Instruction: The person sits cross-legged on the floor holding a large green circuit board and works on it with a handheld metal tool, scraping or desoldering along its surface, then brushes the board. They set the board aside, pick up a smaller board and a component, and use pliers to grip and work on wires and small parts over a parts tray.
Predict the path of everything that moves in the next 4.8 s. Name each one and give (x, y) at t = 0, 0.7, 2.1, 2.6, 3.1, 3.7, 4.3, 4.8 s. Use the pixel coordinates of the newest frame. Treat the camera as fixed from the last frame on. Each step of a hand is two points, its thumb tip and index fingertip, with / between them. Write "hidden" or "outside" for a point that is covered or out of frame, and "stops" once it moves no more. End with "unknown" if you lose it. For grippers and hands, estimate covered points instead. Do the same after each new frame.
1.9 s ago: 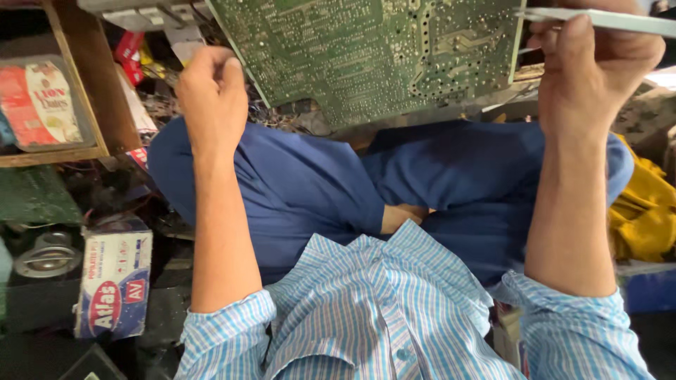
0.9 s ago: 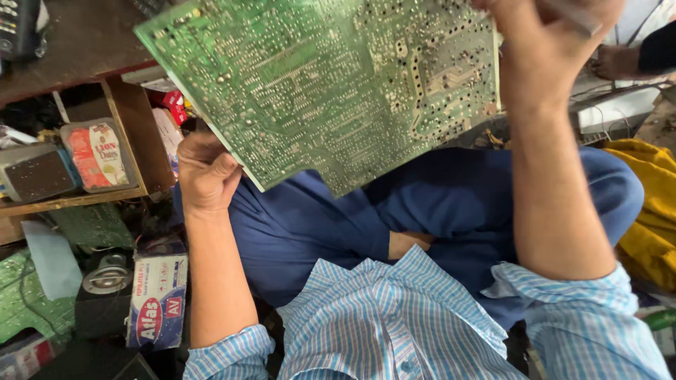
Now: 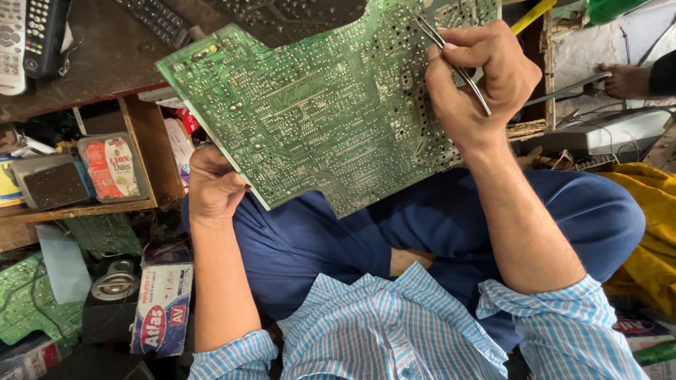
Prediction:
large green circuit board: (343, 100) (343, 99) (342, 88) (346, 84) stops
metal tweezers: (452, 63) (446, 64) (491, 56) (547, 44) (514, 40) (507, 37) (518, 37) (523, 40)
left hand: (240, 179)/(238, 160) (241, 178)/(237, 161) (230, 159)/(224, 144) stops
right hand: (441, 45)/(457, 60) (431, 43)/(446, 58) (479, 27)/(490, 44) (515, 12)/(541, 29) (485, 15)/(508, 24) (484, 19)/(505, 28) (493, 9)/(514, 20) (489, 17)/(506, 32)

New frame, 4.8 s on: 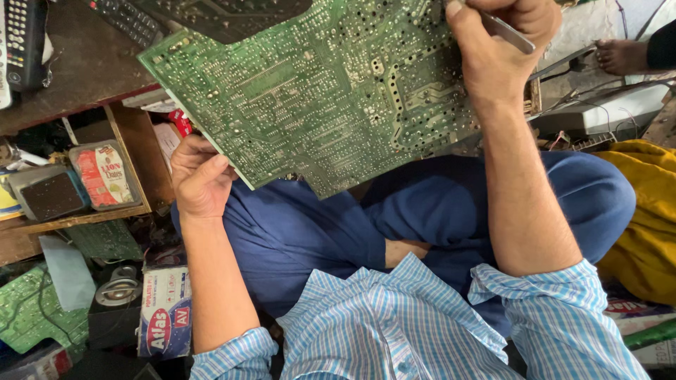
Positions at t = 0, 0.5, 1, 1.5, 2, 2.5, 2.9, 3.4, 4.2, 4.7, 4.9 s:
metal tweezers: (492, 21) outside outside (463, 5) (462, 4) (465, 3) (469, 0) (460, 0) (472, 7) (481, 14) (456, 18)
right hand: (458, 1)/(475, 15) outside outside outside outside outside outside outside outside/(460, 0) outside (438, 8)/(455, 7)

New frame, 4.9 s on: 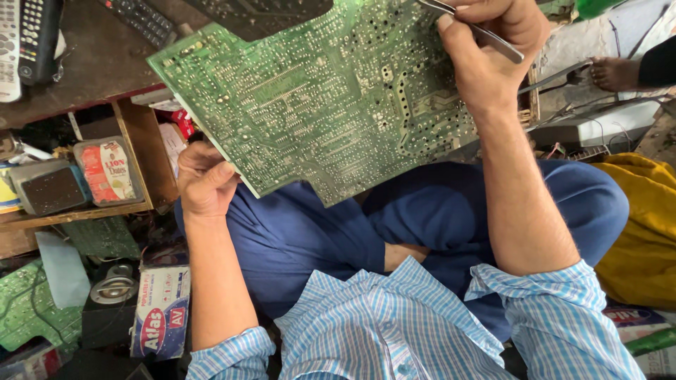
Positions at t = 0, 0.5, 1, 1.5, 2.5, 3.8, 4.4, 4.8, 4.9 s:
large green circuit board: (333, 79) (333, 80) (331, 81) (333, 79) (328, 76) (319, 78) stops
metal tweezers: (470, 28) (486, 22) (486, 23) (508, 18) (492, 32) (608, 38) (511, 39) stops
left hand: (229, 168)/(218, 151) (227, 170)/(218, 150) (226, 170)/(215, 150) (227, 167)/(217, 148) (222, 163)/(213, 144) (217, 170)/(207, 150) (211, 167)/(201, 147) stops
right hand: (451, 18)/(469, 18) (455, 1)/(467, 14) (461, 3)/(475, 20) outside/(490, 16) (469, 6)/(481, 25) (558, 7)/(578, 7) (477, 23)/(496, 19) stops

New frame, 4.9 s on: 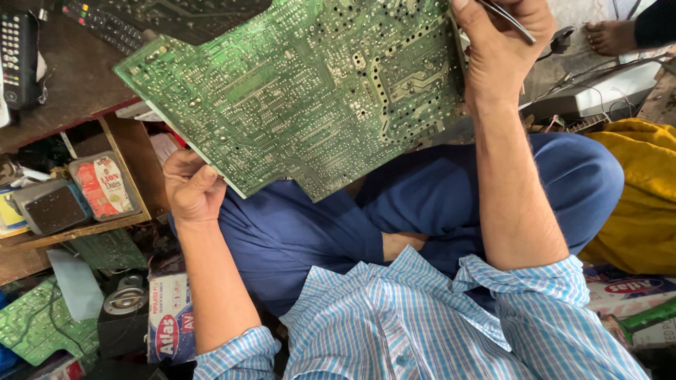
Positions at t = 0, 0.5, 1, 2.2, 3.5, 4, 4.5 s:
large green circuit board: (306, 71) (306, 69) (300, 65) (292, 69) (291, 69) (287, 69) (285, 67)
metal tweezers: (499, 11) (540, 5) (530, 15) (464, 38) (474, 34) (463, 41) (470, 39)
left hand: (210, 172)/(199, 153) (210, 168)/(198, 150) (206, 167)/(195, 151) (197, 171)/(185, 155) (196, 168)/(184, 151) (193, 170)/(184, 152) (190, 169)/(181, 151)
right hand: outside outside (483, 3)/outside (439, 31)/(459, 26) (443, 16)/(458, 20) (437, 28)/(455, 26) (441, 20)/(460, 24)

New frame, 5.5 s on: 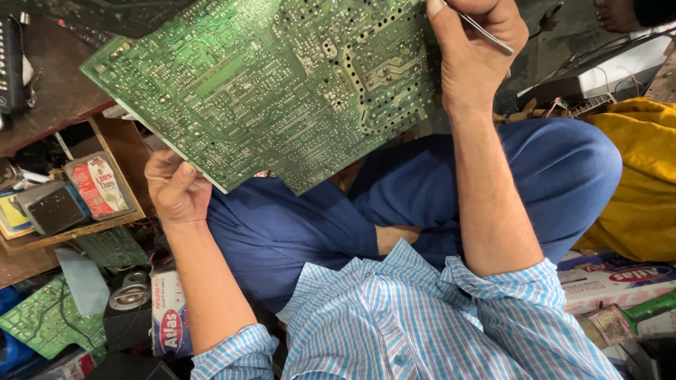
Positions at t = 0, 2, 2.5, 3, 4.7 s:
large green circuit board: (281, 61) (297, 60) (299, 68) (304, 46) (298, 57)
metal tweezers: (470, 20) hidden hidden hidden outside
left hand: (189, 167)/(175, 150) (202, 159)/(193, 144) (205, 166)/(195, 155) (211, 146)/(205, 136) (207, 153)/(198, 142)

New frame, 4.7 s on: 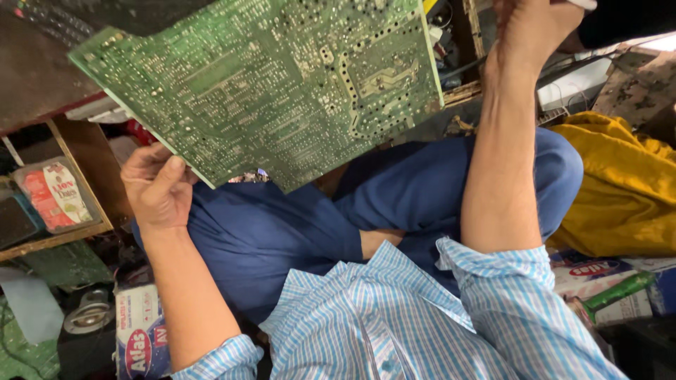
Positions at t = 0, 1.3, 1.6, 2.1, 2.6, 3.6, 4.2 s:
large green circuit board: (275, 63) (277, 68) (275, 72) (290, 70) (286, 73) (290, 72) (293, 72)
metal tweezers: (581, 3) (468, 0) (486, 1) outside outside outside outside
left hand: (177, 160)/(167, 149) (179, 170)/(165, 154) (177, 177)/(164, 161) (190, 171)/(180, 155) (185, 174)/(183, 147) (188, 175)/(189, 138) (189, 174)/(190, 138)
right hand: outside outside/(464, 2) outside outside outside outside outside

